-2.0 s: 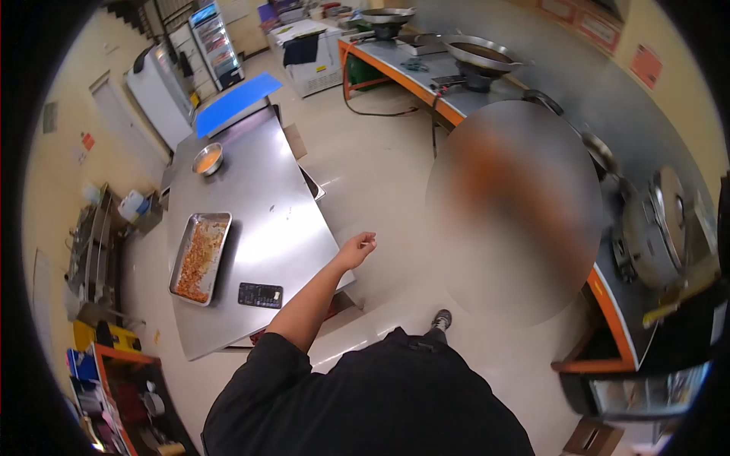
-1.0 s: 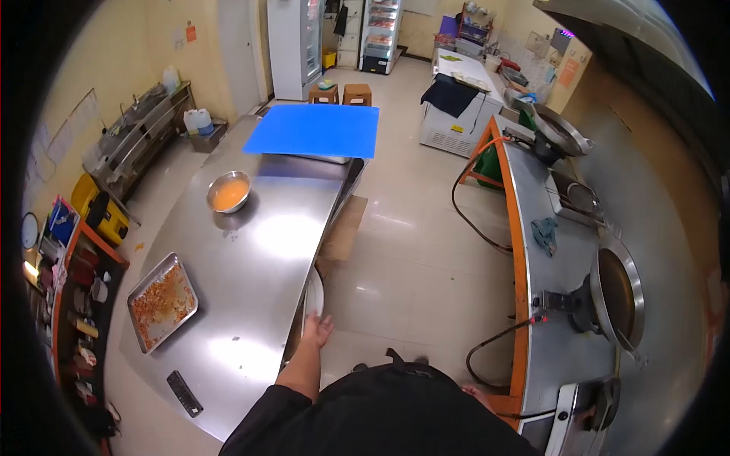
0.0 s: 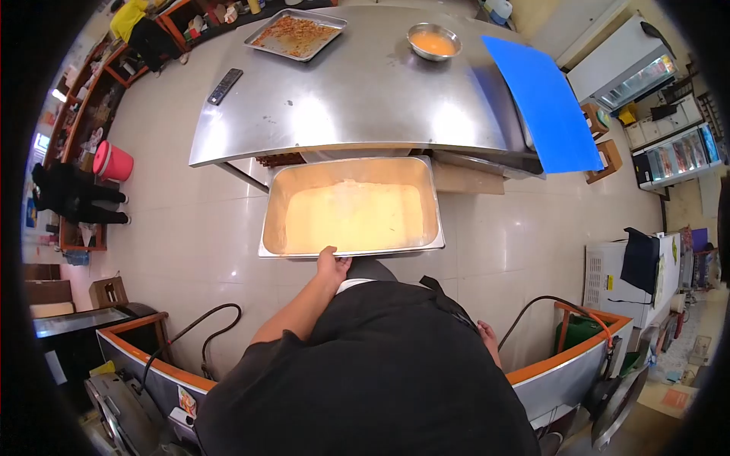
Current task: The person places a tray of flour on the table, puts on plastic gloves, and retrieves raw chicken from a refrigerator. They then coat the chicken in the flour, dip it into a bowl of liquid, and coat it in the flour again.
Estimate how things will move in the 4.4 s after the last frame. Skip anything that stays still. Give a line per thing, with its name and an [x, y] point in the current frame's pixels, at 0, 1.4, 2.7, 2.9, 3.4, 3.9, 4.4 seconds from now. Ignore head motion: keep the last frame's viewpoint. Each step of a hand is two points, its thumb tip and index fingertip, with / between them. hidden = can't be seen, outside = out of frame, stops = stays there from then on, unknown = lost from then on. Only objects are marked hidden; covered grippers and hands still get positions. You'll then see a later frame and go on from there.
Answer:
deep steel tray of flour: [351, 207] [413, 101] hidden hidden hidden hidden hidden
left hand: [335, 244]/[337, 243] [412, 71]/[385, 72] [662, 228]/[665, 230] [663, 222]/[665, 224] [672, 193]/[673, 191] [681, 185]/[682, 184] [682, 173]/[682, 172]
right hand: [482, 326]/[481, 321] [522, 312]/[518, 312] [656, 232]/[656, 229] [665, 234]/[663, 231] [677, 213]/[677, 209] [683, 186]/[681, 182] [686, 171]/[681, 165]

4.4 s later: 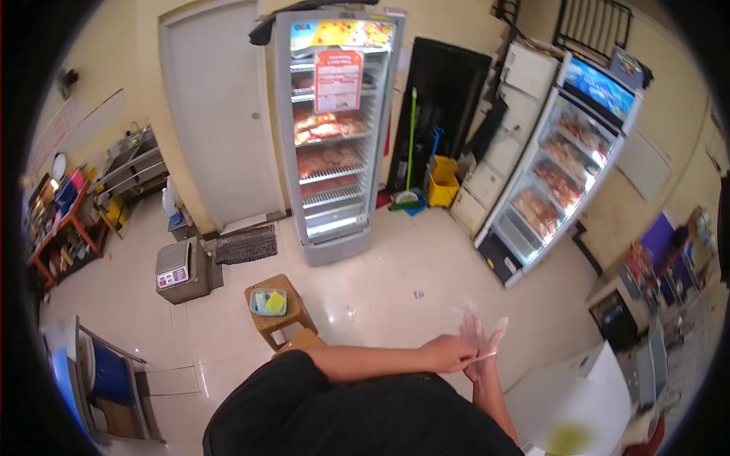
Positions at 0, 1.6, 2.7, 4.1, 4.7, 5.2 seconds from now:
glass refrigerator door with a posted notice: [335, 131] [404, 90] [435, 88] stops
left hand: [466, 365]/[465, 361] [314, 134]/[314, 136] [327, 82]/[321, 80] [311, 82]/[304, 75] [318, 81]/[308, 76] [308, 76]/[306, 78]
right hand: [498, 330]/[474, 315] [450, 211]/[446, 215] [436, 217]/[433, 219] [320, 76]/[321, 79] [324, 68]/[320, 68] [319, 77]/[315, 78]

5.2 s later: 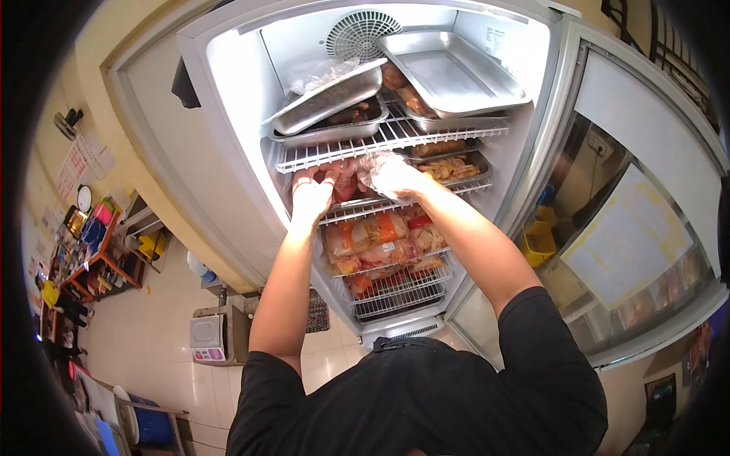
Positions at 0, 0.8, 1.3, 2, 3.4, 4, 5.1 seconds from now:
glass refrigerator door with a posted notice: [614, 217] [614, 217] [614, 217] hidden [618, 260] hidden [370, 329]
left hand: [337, 170]/[334, 171] [334, 177]/[333, 173] [340, 183]/[331, 182] [337, 188]/[326, 178] [591, 423]/[597, 415] outside/[573, 450] unknown
right hand: [365, 177]/[353, 179] [356, 174]/[356, 167] [372, 179]/[369, 174] [369, 165]/[371, 152] outside outside unknown

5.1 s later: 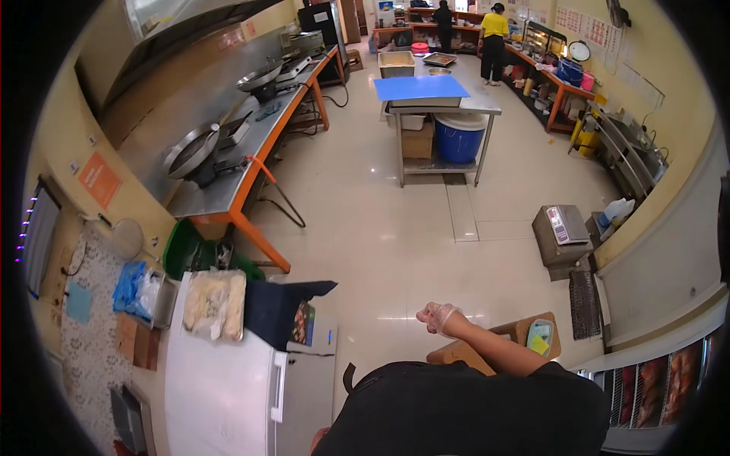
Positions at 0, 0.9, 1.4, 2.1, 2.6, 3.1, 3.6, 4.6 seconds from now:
raw chicken drumstick: [423, 316] [438, 215] [364, 108] [393, 56] [403, 67] stops
raw chicken drumstick: [431, 326] [420, 192] [348, 94] [377, 47] [393, 52] [373, 49] [347, 71] [378, 34]
left hand: [329, 427]/[328, 429] [311, 216]/[308, 217] [303, 201]/[302, 208] [302, 126]/[302, 128] [314, 105]/[314, 107] [334, 84]/[333, 86] [347, 88]/[348, 91] [353, 77]/[352, 80]
right hand: [423, 322]/[430, 319] [418, 187]/[422, 187] [348, 88]/[350, 89] [378, 41]/[381, 43] [392, 47]/[397, 48] [375, 46]/[380, 47] [351, 69]/[354, 71] [381, 31]/[383, 31]

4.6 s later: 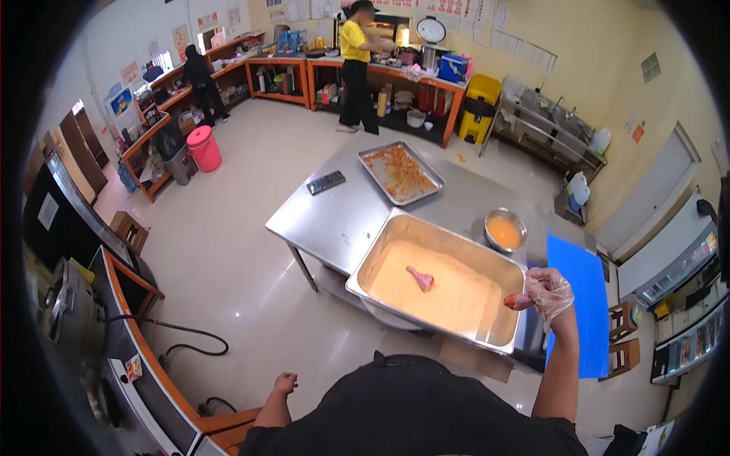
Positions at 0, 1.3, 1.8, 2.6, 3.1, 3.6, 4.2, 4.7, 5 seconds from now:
raw chicken drumstick: [520, 301] [533, 187] [532, 196] [536, 168] [533, 171] [526, 174] [532, 173] [532, 180] [533, 186]
left hand: [296, 374]/[296, 377] [310, 385]/[310, 387] stops
right hand: [533, 282]/[533, 278] [543, 155]/[543, 152] [540, 169]/[542, 164] [550, 141]/[550, 140] [547, 146]/[546, 148] [543, 158]/[538, 155] [548, 152]/[542, 146] [548, 155]/[541, 152] [547, 161]/[541, 159]

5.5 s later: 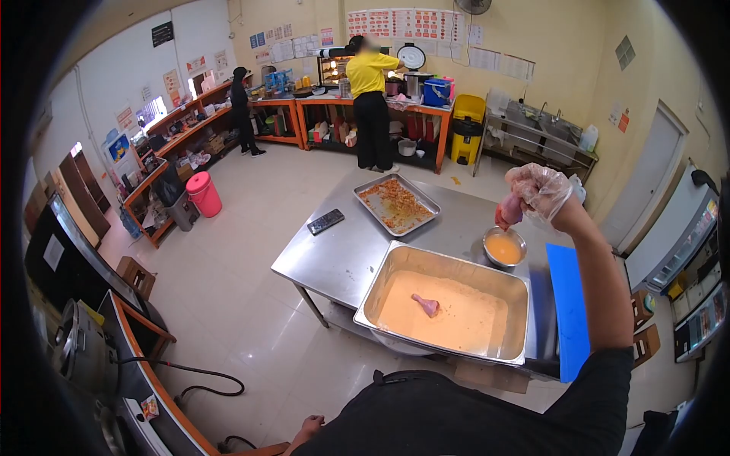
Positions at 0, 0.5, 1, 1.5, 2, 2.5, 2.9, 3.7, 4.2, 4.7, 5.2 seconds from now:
raw chicken drumstick: [510, 211] [510, 214] [511, 201] [496, 240] [480, 271] [450, 271] [445, 278] [444, 281] stops
left hand: [323, 415]/[323, 418] [325, 416]/[324, 419] [327, 418]/[327, 420] [325, 415]/[325, 416] [326, 414]/[324, 416] [302, 403]/[300, 403] [257, 350]/[257, 353] [261, 365]/[261, 367] stops
right hand: [521, 186]/[515, 184] [519, 187]/[515, 185] [522, 175]/[515, 170] [507, 218]/[502, 215] [486, 255]/[484, 254] [460, 259]/[461, 262] [459, 272]/[458, 275] [458, 277]/[457, 279] stops

